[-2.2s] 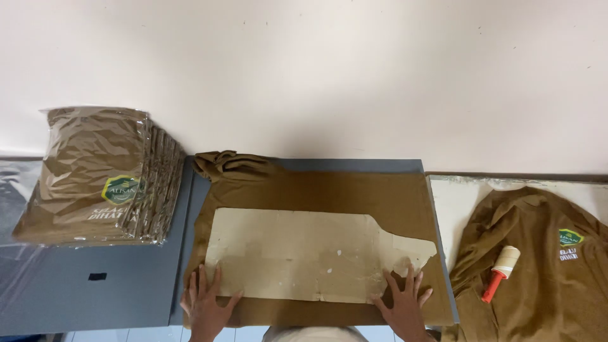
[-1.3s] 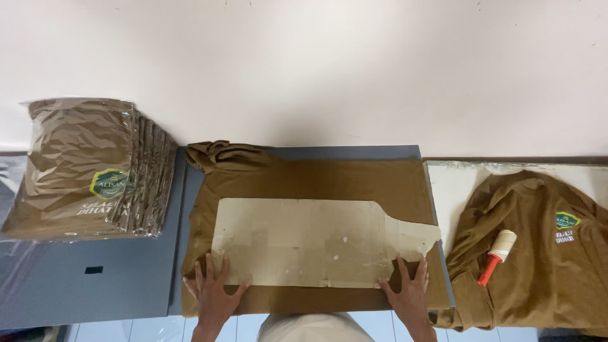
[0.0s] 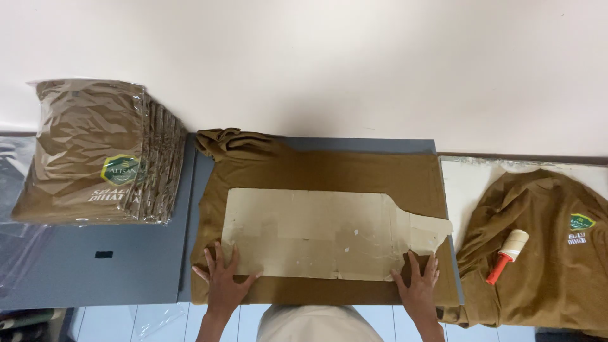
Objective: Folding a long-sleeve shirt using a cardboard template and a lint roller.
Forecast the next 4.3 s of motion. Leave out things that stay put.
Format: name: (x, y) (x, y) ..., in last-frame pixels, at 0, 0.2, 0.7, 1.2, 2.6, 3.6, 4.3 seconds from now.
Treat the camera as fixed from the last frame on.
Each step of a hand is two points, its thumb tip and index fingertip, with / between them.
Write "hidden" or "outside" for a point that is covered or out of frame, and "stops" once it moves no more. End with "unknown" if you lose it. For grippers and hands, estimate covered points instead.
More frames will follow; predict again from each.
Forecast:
brown long-sleeve shirt: (325, 177) (325, 177) (325, 177) (325, 177) (325, 177) (325, 177) (312, 188)
left hand: (260, 274)/(236, 248) (260, 274)/(237, 246) (261, 278)/(237, 249) (261, 276)/(237, 248) (263, 275)/(240, 248) (262, 273)/(241, 245) (206, 144)/(178, 146)
right hand: (393, 273)/(410, 252) (393, 275)/(410, 254) (392, 276)/(409, 256) (393, 274)/(409, 254) (394, 272)/(409, 252) (391, 270)/(402, 247) (415, 190)/(415, 177)

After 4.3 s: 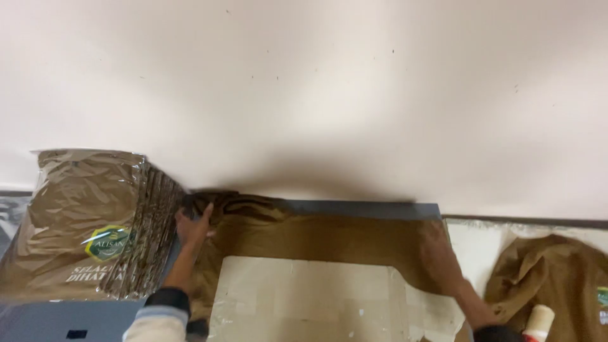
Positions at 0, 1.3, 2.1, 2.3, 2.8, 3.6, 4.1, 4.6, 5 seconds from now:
brown long-sleeve shirt: (318, 242) (318, 274) (327, 273) (327, 275) (320, 274) (332, 274) (329, 278) (321, 279) (327, 279)
left hand: (211, 204)/(185, 206) outside/(201, 339) outside/(203, 341) (271, 268)/(256, 255) (272, 272)/(255, 245) outside outside (273, 335)/(266, 305) (237, 316)/(240, 302)

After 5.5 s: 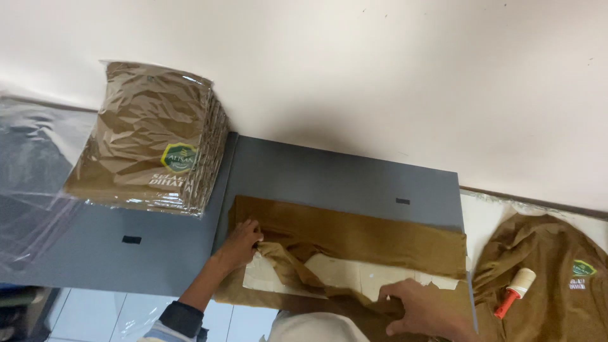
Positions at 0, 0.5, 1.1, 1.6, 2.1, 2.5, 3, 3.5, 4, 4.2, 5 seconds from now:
brown long-sleeve shirt: (342, 245) (336, 256) (337, 257) (336, 253) (345, 242) (339, 257) (336, 259) (345, 259) (343, 259) (338, 257) (338, 257)
red-handled lint roller: (516, 291) (516, 291) (516, 291) (516, 291) (516, 291) (516, 291) (516, 291) (516, 291) (516, 291) (516, 291) (509, 271)
left hand: (254, 253)/(262, 241) (258, 239)/(260, 232) (254, 247)/(257, 233) (248, 251)/(253, 238) (250, 240)/(252, 235) (259, 232)/(256, 219) (259, 219)/(250, 216) (295, 226)/(282, 206) (285, 241)/(262, 221) (333, 269)/(325, 234) (293, 273)/(293, 264)
right hand: (386, 319)/(383, 299) (427, 262)/(423, 250) (440, 274)/(433, 276) unknown

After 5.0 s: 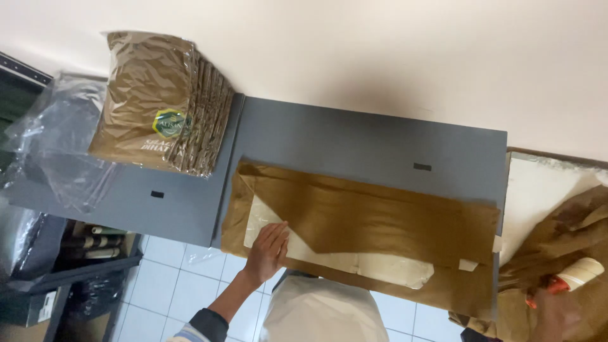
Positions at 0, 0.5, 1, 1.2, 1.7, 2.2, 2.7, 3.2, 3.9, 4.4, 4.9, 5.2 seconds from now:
brown long-sleeve shirt: (361, 230) (361, 230) (361, 230) (361, 230) (361, 230) (361, 230) (361, 230) (361, 230) (361, 230) (361, 230) (361, 230) (350, 235)
red-handled lint roller: (567, 280) (324, 245) (467, 260) (332, 255) (423, 268) (488, 305) (486, 286) (494, 270) (260, 195) (336, 209) (564, 272) (498, 226)
left hand: (287, 244)/(288, 236) (307, 243)/(294, 199) (295, 235)/(273, 197) (303, 241)/(300, 201) (312, 246)/(303, 201) (313, 255)/(307, 199) (291, 223)/(267, 186) (276, 218)/(251, 186) (250, 194)/(243, 169) (255, 194)/(250, 169) (263, 202)/(252, 178) (253, 175)/(255, 152)
right hand: (550, 295)/(563, 284) (356, 288)/(353, 259) (446, 286)/(464, 277) (367, 289)/(367, 272) (411, 306)/(419, 287) (461, 328)/(467, 318) (461, 309)/(469, 302) (477, 292)/(485, 288) (288, 223)/(291, 218) (354, 237)/(359, 239) (531, 280)/(536, 287) (498, 245)/(509, 229)

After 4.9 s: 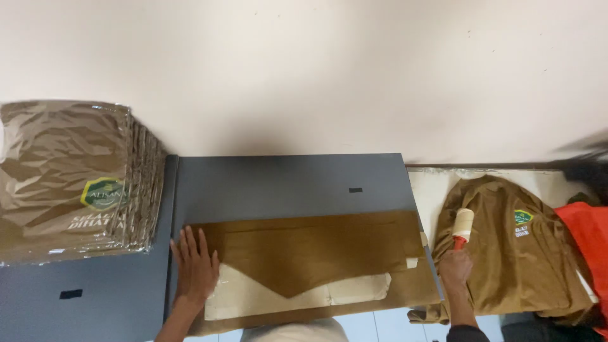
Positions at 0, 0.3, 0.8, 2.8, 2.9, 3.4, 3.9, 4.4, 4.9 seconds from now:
brown long-sleeve shirt: (309, 261) (311, 265) (306, 264) (303, 244) (315, 248) (315, 230) (314, 228) (312, 242) (312, 245)
cardboard folding template: (309, 299) (309, 299) (297, 301) (300, 268) (300, 268) hidden hidden hidden hidden
red-handled lint roller: (462, 231) (408, 210) (398, 208) (458, 271) (458, 253) (441, 219) (438, 223) (428, 227) (420, 222)
left hand: (219, 252)/(204, 230) (197, 232)/(195, 208) (183, 224)/(187, 217) unknown
right hand: (447, 250)/(452, 255) (418, 229)/(420, 214) (403, 231)/(408, 226) (432, 270)/(435, 273) (431, 262)/(431, 263) (418, 237)/(428, 242) (417, 244)/(432, 251) (413, 251)/(429, 256) (408, 244)/(425, 250)

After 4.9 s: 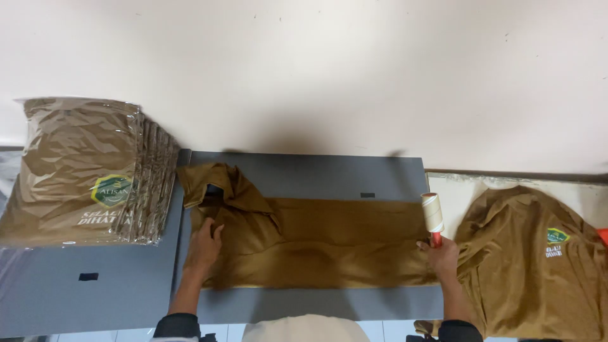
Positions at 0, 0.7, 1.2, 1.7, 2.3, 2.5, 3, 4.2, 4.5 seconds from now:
brown long-sleeve shirt: (313, 242) (317, 244) (300, 233) stops
red-handled lint roller: (433, 220) (441, 236) (417, 248) (379, 277) (331, 283) (410, 248) (357, 276) (228, 288) (257, 287)
left hand: (221, 226)/(214, 220) (237, 236)/(224, 225) (211, 266)/(186, 255) (245, 271)/(224, 252) (252, 273)/(236, 248) (220, 272)/(196, 258) (192, 273)/(181, 263) (178, 268)/(174, 259) (182, 275)/(187, 265)
right hand: (419, 244)/(436, 250) (423, 245)/(437, 249) (406, 260)/(427, 250) (389, 298)/(396, 298) (349, 293)/(351, 287) (410, 265)/(413, 263) (356, 290)/(363, 284) (220, 310)/(227, 307) (255, 308)/(263, 305)

